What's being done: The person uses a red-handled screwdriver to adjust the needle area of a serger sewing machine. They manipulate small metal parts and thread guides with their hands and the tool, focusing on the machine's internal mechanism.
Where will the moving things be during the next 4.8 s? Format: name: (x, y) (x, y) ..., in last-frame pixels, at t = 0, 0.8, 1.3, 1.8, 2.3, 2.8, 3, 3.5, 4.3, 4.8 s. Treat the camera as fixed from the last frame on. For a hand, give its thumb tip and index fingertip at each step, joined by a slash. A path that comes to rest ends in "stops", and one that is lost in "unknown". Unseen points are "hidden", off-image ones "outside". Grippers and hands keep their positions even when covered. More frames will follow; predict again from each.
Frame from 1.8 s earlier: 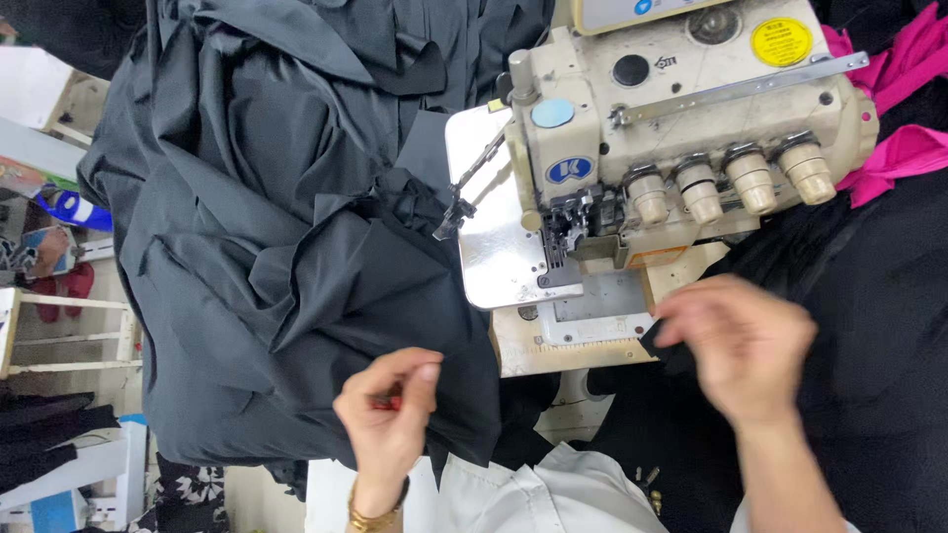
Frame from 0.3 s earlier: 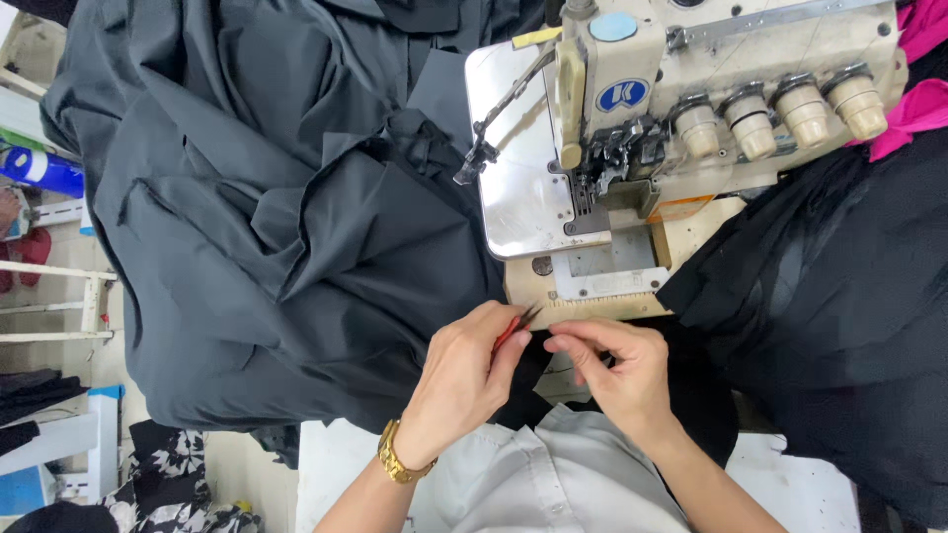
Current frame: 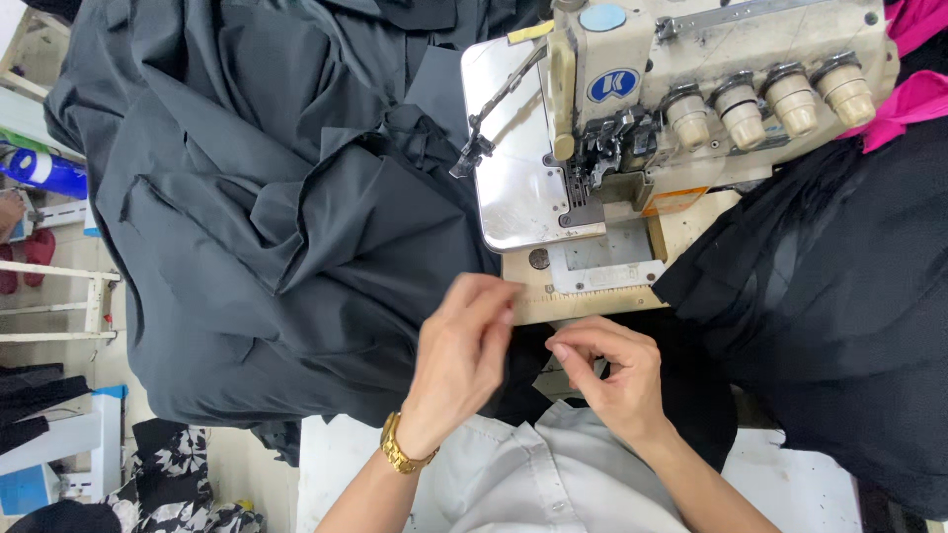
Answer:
red-handled thread snips: (515, 326) (530, 343) (522, 361) (512, 338) (536, 327) (541, 337) (547, 338) (557, 339) (534, 337) (541, 280)
left hand: (501, 311)/(521, 292) (559, 329)/(560, 338) (547, 356)/(553, 348) (530, 330)/(548, 311) (551, 331)/(559, 306) (563, 333)/(559, 302) (571, 338)/(566, 311) (579, 331)/(575, 308) (564, 333)/(558, 316) (584, 273)/(587, 256)
right hand: (556, 345)/(551, 350) (572, 399)/(573, 398) (572, 304)/(552, 304) (561, 300)/(547, 296) (576, 296)/(557, 294) (588, 300)/(569, 303) (589, 302)/(567, 304) (589, 302)/(575, 304) (591, 303)/(582, 303) (608, 305)/(582, 309)

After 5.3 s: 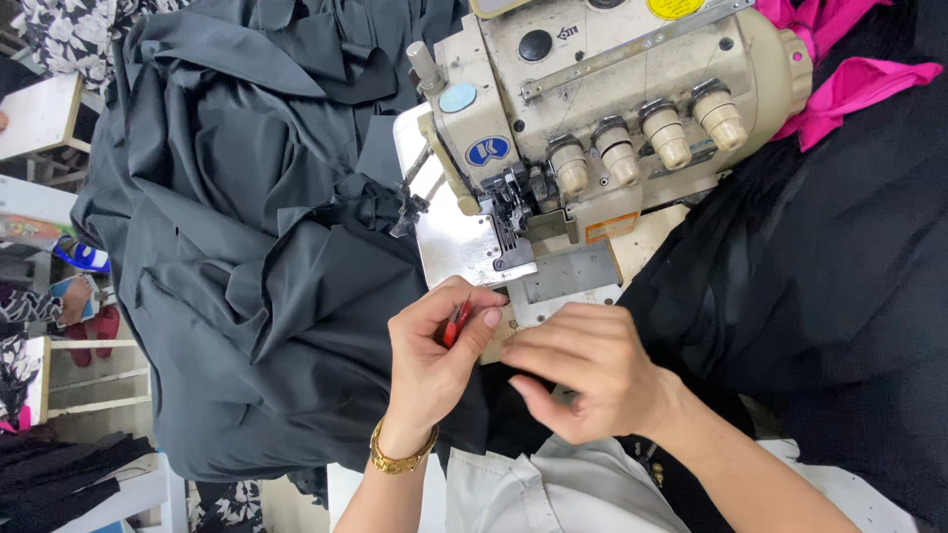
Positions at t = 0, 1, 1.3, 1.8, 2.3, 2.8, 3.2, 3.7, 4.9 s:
red-handled thread snips: (452, 327) (427, 351) (480, 388) (504, 218) (510, 214) (516, 210) (521, 207) (513, 287) (482, 329)
left hand: (499, 308)/(504, 301) (477, 336)/(477, 350) (495, 386)/(498, 383) (460, 253)/(476, 249) (500, 194)/(512, 239) (489, 192)/(491, 226) (485, 188)/(491, 214) (515, 285)/(528, 290) (520, 318)/(522, 317)
right hand: (510, 375)/(494, 360) (540, 190)/(524, 191) (538, 252)/(530, 255) (509, 316)/(505, 309) (516, 315)/(509, 311) (520, 312)/(514, 308) (538, 293)/(543, 286) (551, 268)/(540, 268) (558, 314)/(553, 316)

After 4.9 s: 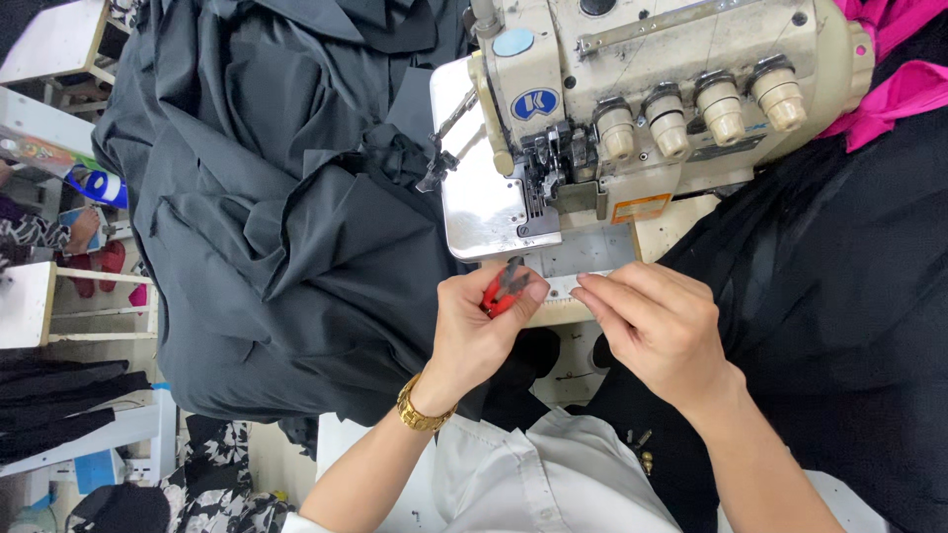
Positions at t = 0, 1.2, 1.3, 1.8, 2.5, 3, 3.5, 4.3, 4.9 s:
red-handled thread snips: (502, 292) (478, 265) (463, 266) (440, 265) (441, 262) (440, 233) (438, 264) (401, 282) (419, 278)
left hand: (541, 285)/(544, 284) (524, 254)/(521, 257) (508, 257)/(504, 261) (486, 252)/(488, 255) (486, 249)/(487, 255) (483, 209)/(492, 219) (477, 235)/(481, 243) (442, 261)/(448, 265) (461, 257)/(466, 262)
right hand: (583, 283)/(578, 284) (604, 183)/(598, 187) (598, 175)/(593, 178) (600, 166)/(597, 170) (601, 168)/(594, 177) (591, 168)/(586, 173) (589, 166)/(586, 171) (596, 166)/(588, 168) (597, 165)/(587, 170)

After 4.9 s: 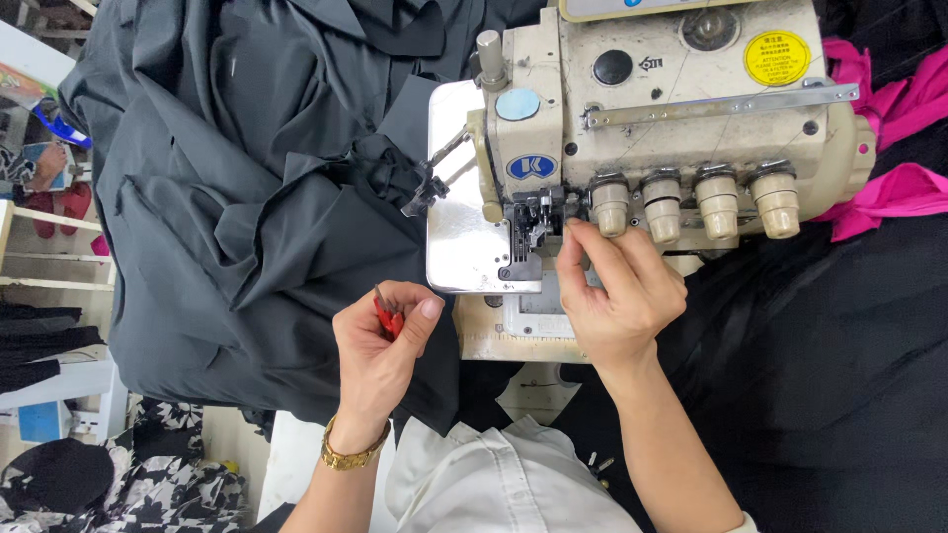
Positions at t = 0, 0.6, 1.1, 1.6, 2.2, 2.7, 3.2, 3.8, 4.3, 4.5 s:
red-handled thread snips: (388, 315) (389, 322) (386, 321) (388, 321) (436, 307) (506, 286) (553, 234) (554, 241) (547, 259) (547, 250)
left hand: (435, 299)/(439, 303) (437, 306)/(441, 309) (433, 306)/(437, 308) (436, 306)/(440, 308) (443, 322)/(433, 291) (517, 297)/(511, 272) (562, 257)/(558, 240) (558, 265)/(563, 243) (555, 285)/(549, 270) (557, 277)/(550, 262)
right hand: (584, 229)/(574, 234) (584, 227)/(573, 232) (585, 226)/(575, 230) (584, 227)/(573, 231) (577, 219)/(572, 223) (565, 221)/(570, 221) (566, 221)/(571, 220) (568, 228)/(575, 219) stops

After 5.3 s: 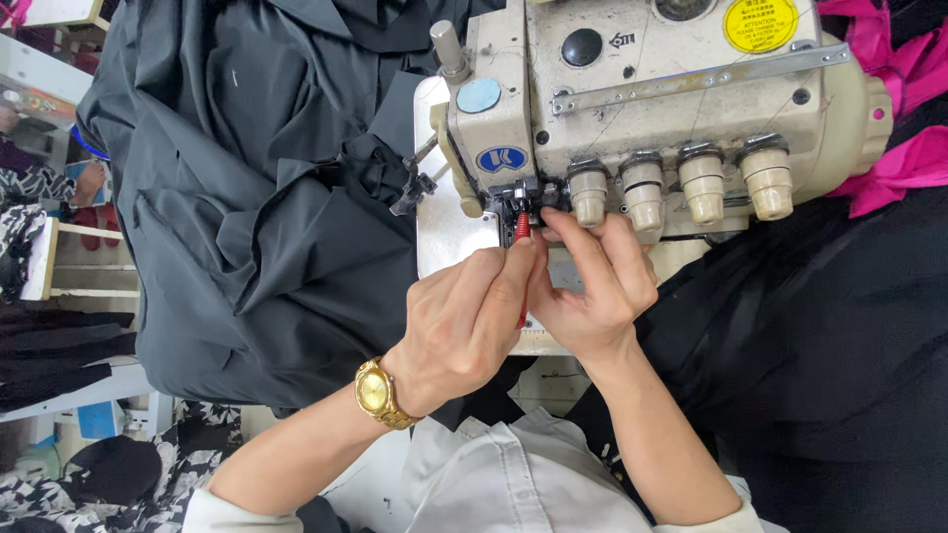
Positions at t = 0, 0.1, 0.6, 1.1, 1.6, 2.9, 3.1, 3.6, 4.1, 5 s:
red-handled thread snips: (521, 237) (520, 238) (515, 281) (402, 349) (424, 316) (149, 213) (41, 224) (389, 340) (415, 343) (409, 353)
left hand: (515, 258)/(539, 241) (513, 261)/(538, 245) (521, 295)/(524, 290) (392, 357)/(403, 329) (467, 313)/(478, 311) (158, 211)/(130, 184) (40, 193)/(43, 175) (418, 350)/(417, 320) (443, 348)/(438, 328) (436, 362)/(432, 337)
right hand: (549, 230)/(547, 221) (547, 231)/(545, 221) (532, 240)/(552, 222) (512, 301)/(515, 303) (404, 418)/(408, 419) (461, 326)/(455, 321) (452, 334)/(443, 332) (460, 357)/(452, 357) (463, 360)/(459, 362) (466, 362)/(461, 367)

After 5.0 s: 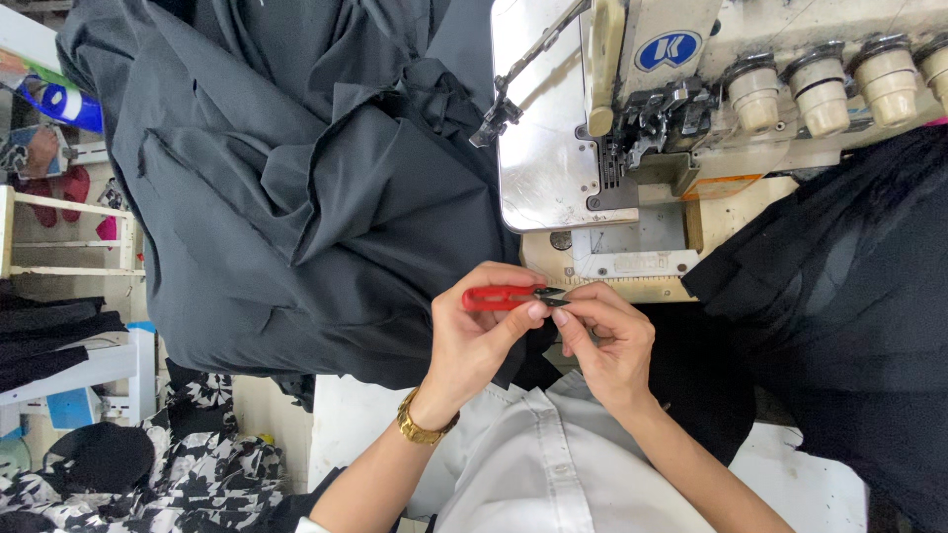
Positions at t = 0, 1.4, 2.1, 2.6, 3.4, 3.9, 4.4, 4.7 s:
red-handled thread snips: (510, 298) (549, 317) (575, 303) (577, 254) (549, 205) (625, 191) (633, 184) (635, 182)
left hand: (543, 305)/(534, 279) (553, 330)/(554, 304) (567, 261)/(608, 255) (588, 212)/(619, 214) (593, 167)/(606, 167) (586, 158)/(626, 133) (593, 144)/(632, 128) (585, 154)/(633, 132)
right hand: (558, 309)/(553, 314) (563, 322)/(554, 329) (617, 257)/(601, 258) (636, 214)/(623, 223) (639, 188)/(652, 162) (718, 156)/(722, 164) (711, 159)/(715, 168) (702, 158)/(706, 169)

